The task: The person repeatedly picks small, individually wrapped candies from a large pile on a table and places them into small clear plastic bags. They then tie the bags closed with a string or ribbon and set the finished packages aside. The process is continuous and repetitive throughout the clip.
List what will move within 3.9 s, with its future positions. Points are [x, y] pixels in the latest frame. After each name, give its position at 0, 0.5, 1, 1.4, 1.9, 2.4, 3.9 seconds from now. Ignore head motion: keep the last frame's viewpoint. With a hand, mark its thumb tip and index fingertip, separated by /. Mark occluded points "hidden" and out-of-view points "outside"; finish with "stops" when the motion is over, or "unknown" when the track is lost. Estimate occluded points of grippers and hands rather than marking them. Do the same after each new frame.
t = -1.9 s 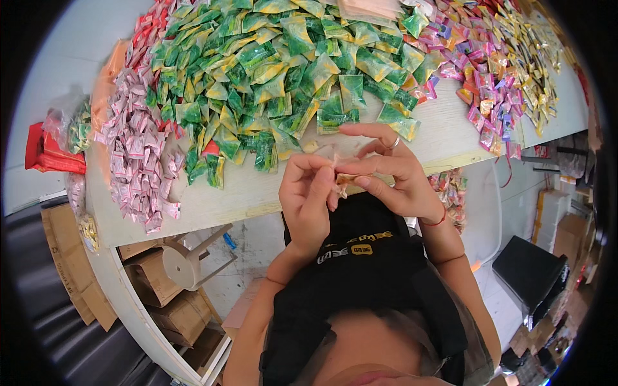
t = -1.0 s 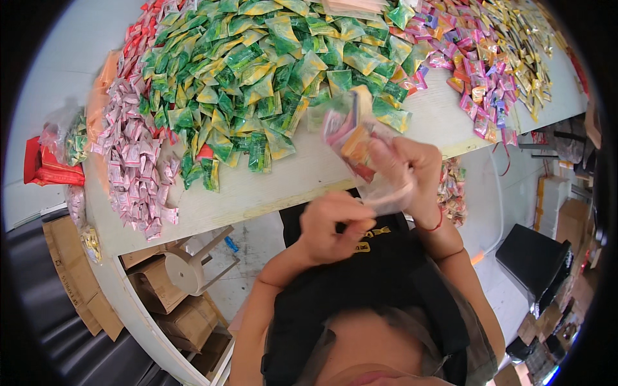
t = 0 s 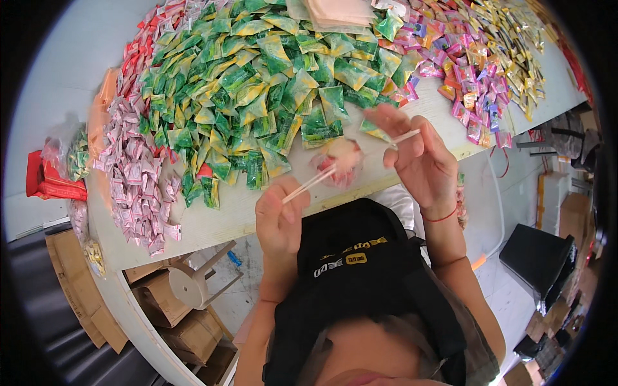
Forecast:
sheer peach drawstring pouch: [340, 162] [463, 225] hidden hidden hidden hidden hidden
sheer peach drawstring pouch: hidden outside outside [292, 163] [202, 232] [184, 290] [191, 238]
left hand: [256, 182]/[279, 212] [327, 41]/[325, 48] outside [246, 179]/[256, 175] [228, 245]/[218, 239] [180, 289]/[187, 293] [188, 249]/[188, 242]
right hand: [418, 119]/[413, 148] [496, 236]/[497, 246] [474, 194]/[470, 172] [313, 126]/[313, 145] [225, 244]/[233, 236] [176, 233]/[166, 228] [192, 7]/outside

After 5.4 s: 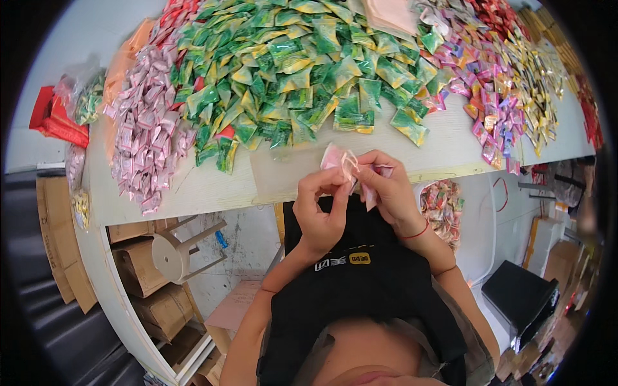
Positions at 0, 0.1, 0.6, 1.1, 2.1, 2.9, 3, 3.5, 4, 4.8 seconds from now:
sheer peach drawstring pouch: [309, 168] [306, 174] [326, 165] [338, 165] [342, 165] [334, 143] [334, 135] [344, 133] [338, 128] [350, 125]
handful of pale pink wrapped candies: [373, 183] [372, 193] [372, 183] [409, 169] [411, 164] hidden hidden hidden hidden hidden
left hand: [347, 186]/[334, 174] [344, 189]/[333, 181] [343, 194]/[330, 187] [337, 173]/[319, 161] [335, 170]/[318, 162] [306, 145]/[289, 143] [314, 142]/[297, 141] [325, 131]/[307, 128] [317, 126]/[298, 124] [330, 124]/[315, 122]
right hand: [357, 171]/[351, 164] [354, 182]/[344, 163] [351, 187]/[356, 163] [401, 163]/[414, 146] [419, 148]/[391, 126] [474, 143]/[484, 132] [476, 145]/[485, 136] [442, 8]/[437, 1] outside [540, 44]/[536, 44]

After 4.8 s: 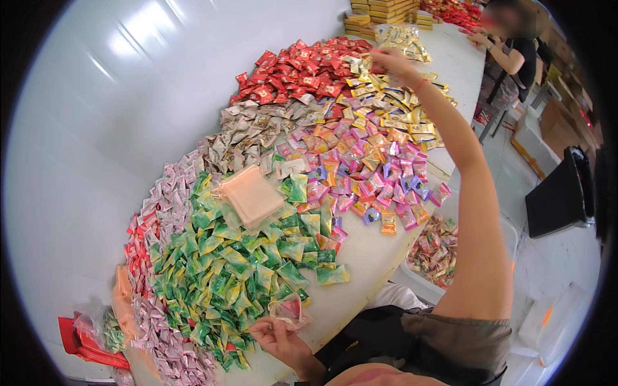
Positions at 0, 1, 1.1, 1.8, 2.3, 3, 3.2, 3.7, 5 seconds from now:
sheer peach drawstring pouch: [289, 311] [293, 325] [294, 328] [304, 330] [298, 334] [292, 308] [291, 308] [290, 313] [303, 316]
yellow and blue candy packet: hidden [324, 324] [325, 326] [306, 329] [296, 326] [296, 300] [296, 301] [286, 309] hidden
handful of red and purple wrapped candies: hidden [348, 305] [344, 309] [346, 319] [327, 321] [324, 307] [328, 313] stops
left hand: [276, 320]/[266, 325] [303, 334]/[280, 334] [310, 334]/[287, 335] [316, 333]/[302, 334] [328, 329]/[313, 327] [309, 318]/[296, 315] [308, 318]/[294, 315] [327, 328]/[311, 334] [305, 331]/[292, 333]
right hand: [372, 55]/[371, 60] [342, 320]/[348, 315] [337, 322]/[345, 317] [327, 289]/[326, 301] [331, 310]/[336, 307] [335, 311]/[326, 304] [336, 317]/[324, 316] [329, 321]/[336, 303] [334, 310]/[316, 290]

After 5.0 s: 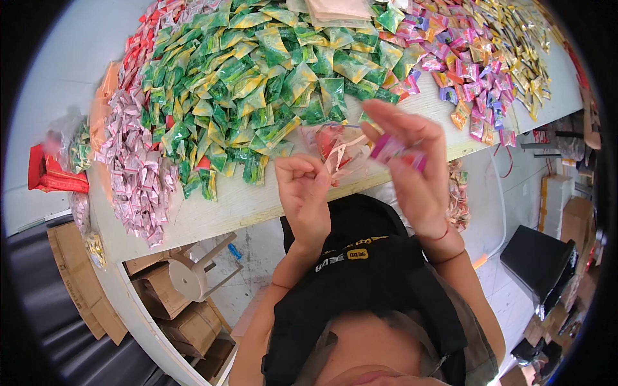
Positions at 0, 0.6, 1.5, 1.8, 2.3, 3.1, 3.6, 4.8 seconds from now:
sheer peach drawstring pouch: [333, 150] [338, 148] [329, 156] [321, 155] [315, 157] [322, 156] [325, 164] hidden
sheer peach drawstring pouch: hidden hidden hidden hidden [339, 10] [339, 10] [339, 10] outside
handful of red and purple wrapped candies: [397, 153] [373, 154] hidden hidden hidden hidden hidden hidden
left hand: [325, 172]/[307, 167] [354, 193]/[343, 189] [335, 199]/[312, 163] [330, 185]/[308, 149] [276, 159]/[264, 142] [290, 181]/[277, 161] [247, 175]/[237, 160] outside
right hand: [397, 157]/[396, 114] [353, 160]/[364, 131] [367, 180]/[349, 160] [362, 169]/[343, 152] [362, 153]/[340, 140] [357, 199]/[360, 185] [383, 171]/[381, 183] [463, 209]/[461, 193]

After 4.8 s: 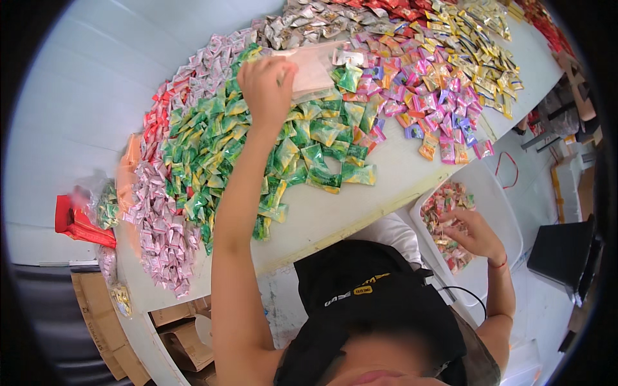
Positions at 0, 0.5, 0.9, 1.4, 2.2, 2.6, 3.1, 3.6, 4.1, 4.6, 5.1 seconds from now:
sheer peach drawstring pouch: [309, 69] [269, 231] [219, 292] [211, 293] [220, 273] [225, 271] [200, 282] [194, 266] [224, 230] [256, 232] [291, 229]
green and yellow candy packet: hidden hidden hidden hidden hidden hidden hidden hidden hidden [287, 204] [309, 238]
handful of pink and red wrapped candies: hidden hidden hidden hidden hidden hidden hidden [233, 70] [261, 113] [313, 195] [335, 240]
left hand: [296, 74]/[294, 71] [271, 253]/[262, 249] [234, 292]/[232, 293] [217, 288]/[220, 293] [222, 273]/[225, 271] [222, 274]/[229, 273] [202, 290]/[208, 280] [208, 282]/[201, 280] [242, 245]/[241, 249] [267, 236]/[263, 241] [305, 245]/[301, 244]
right hand: [448, 231]/[444, 217] [291, 219]/[303, 219] [222, 275]/[229, 272] [183, 219]/[175, 219] [157, 92]/[164, 91] [216, 54]/[226, 42] [212, 69]/[214, 59] [238, 78]/[239, 72] [237, 91]/[256, 82] [295, 213]/[294, 200] [319, 246]/[317, 237]

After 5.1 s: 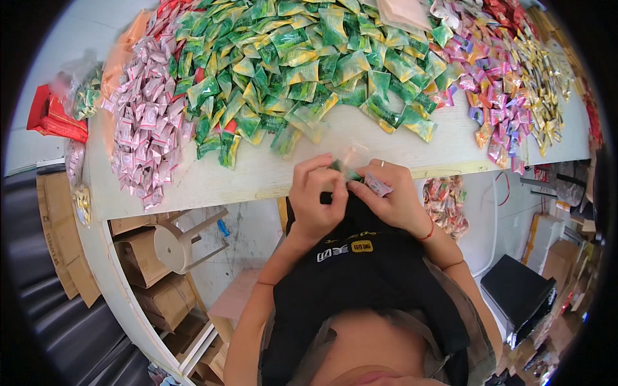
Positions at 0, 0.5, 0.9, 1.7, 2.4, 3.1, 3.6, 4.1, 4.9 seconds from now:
sheer peach drawstring pouch: [338, 154] [349, 155] [336, 153] [349, 158] [347, 149] [353, 146] [352, 155] [350, 141] [336, 147]
green and yellow candy packet: [348, 172] [345, 147] [328, 148] [324, 147] [320, 158] [319, 127] hidden hidden hidden
handful of pink and red wrapped candies: [378, 185] [388, 178] [383, 178] [391, 200] [396, 154] [394, 187] [404, 167] [414, 145] hidden
left hand: [340, 179]/[337, 176] [357, 190]/[355, 188] [351, 177]/[343, 171] [363, 187]/[363, 183] [363, 170]/[359, 166] [374, 179]/[374, 174] [376, 182]/[374, 178] [358, 164]/[352, 159] [344, 165]/[339, 162]
right hand: [358, 185]/[357, 175] [379, 160]/[363, 157] [396, 161]/[385, 162] [376, 171]/[371, 167] [394, 152]/[404, 146] [387, 155]/[389, 153] [369, 176]/[363, 159] [407, 158]/[423, 132] [355, 181]/[347, 163]

